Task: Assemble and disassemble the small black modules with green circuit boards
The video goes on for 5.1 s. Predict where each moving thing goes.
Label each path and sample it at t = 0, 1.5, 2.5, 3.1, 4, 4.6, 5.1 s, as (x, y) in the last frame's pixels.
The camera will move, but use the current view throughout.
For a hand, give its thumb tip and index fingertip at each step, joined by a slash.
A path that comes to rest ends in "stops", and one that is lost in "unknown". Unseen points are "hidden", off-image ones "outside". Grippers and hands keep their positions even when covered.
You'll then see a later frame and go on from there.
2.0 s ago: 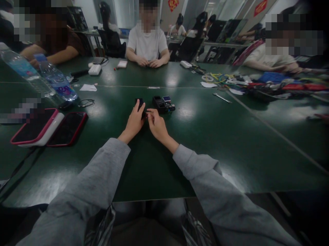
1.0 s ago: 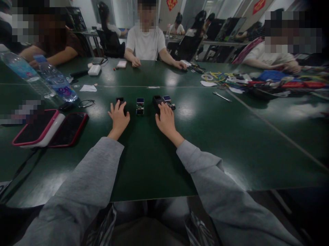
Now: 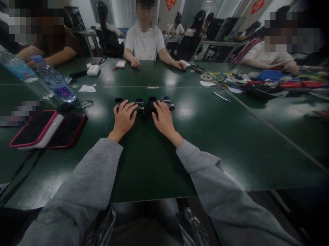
black module case: (119, 105) (126, 105) stops
left hand: (136, 112)/(139, 106) (129, 107)/(130, 102) (132, 112)/(133, 101) (137, 116)/(142, 109) (136, 116)/(142, 108) (135, 113)/(139, 106) (127, 108)/(130, 105)
right hand: (155, 113)/(154, 103) (167, 110)/(167, 105) (167, 110)/(166, 105) (167, 110)/(166, 105) (167, 110)/(166, 104) (167, 111)/(166, 104) (157, 113)/(153, 106)

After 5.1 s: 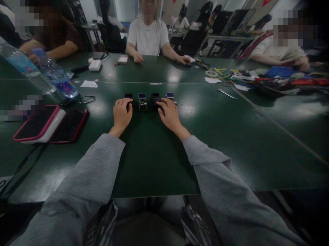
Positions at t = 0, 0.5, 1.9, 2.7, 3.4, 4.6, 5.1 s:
left hand: (130, 104)/(133, 101) (131, 105)/(134, 102) (131, 105)/(135, 101) (129, 106)/(134, 102) (140, 111)/(147, 106) (136, 107)/(143, 105) (136, 107)/(142, 104)

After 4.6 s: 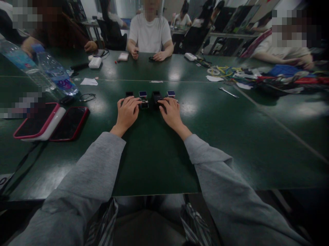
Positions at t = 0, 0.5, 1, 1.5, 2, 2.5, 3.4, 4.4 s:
left hand: (137, 106)/(143, 103) (136, 105)/(143, 102) (133, 104)/(139, 101) (133, 104)/(139, 102) (129, 102)/(135, 100) (121, 102)/(127, 98) (124, 109)/(126, 104) (124, 109)/(126, 104)
right hand: (162, 107)/(158, 102) (162, 106)/(159, 101) (163, 106)/(160, 101) (163, 106)/(161, 101) (166, 105)/(164, 99) (166, 106)/(167, 98) (166, 108)/(168, 98) (170, 107)/(170, 98)

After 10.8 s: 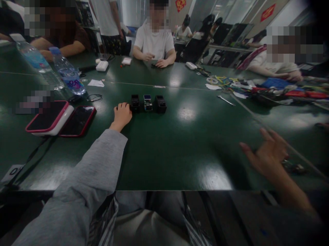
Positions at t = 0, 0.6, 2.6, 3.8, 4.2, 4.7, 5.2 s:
green circuit board with screen: (148, 103) (148, 103) (148, 103) (148, 103) (154, 110) (210, 148) (274, 151)
black module case: (160, 104) (170, 113) (275, 152) (135, 132) stops
right hand: (231, 142)/(248, 123) (168, 112)/(171, 107) (257, 149)/(272, 142) (148, 117)/(147, 108) (153, 116)/(155, 104) (212, 158)/(212, 142) (270, 159)/(305, 148)

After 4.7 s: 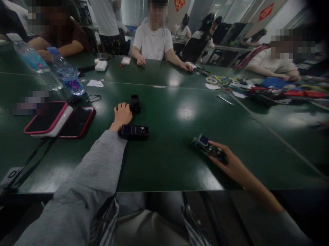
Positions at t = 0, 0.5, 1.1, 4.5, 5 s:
black module case: (135, 103) (135, 103) (154, 106) (270, 135) (265, 132)
green circuit board with screen: (210, 148) (274, 152) stops
left hand: (129, 111)/(130, 107) (129, 111)/(130, 107) (135, 112)/(143, 109) stops
right hand: (212, 158)/(211, 142) (269, 158)/(303, 147) (158, 117)/(160, 103) (273, 141)/(293, 138) (258, 135)/(287, 138)

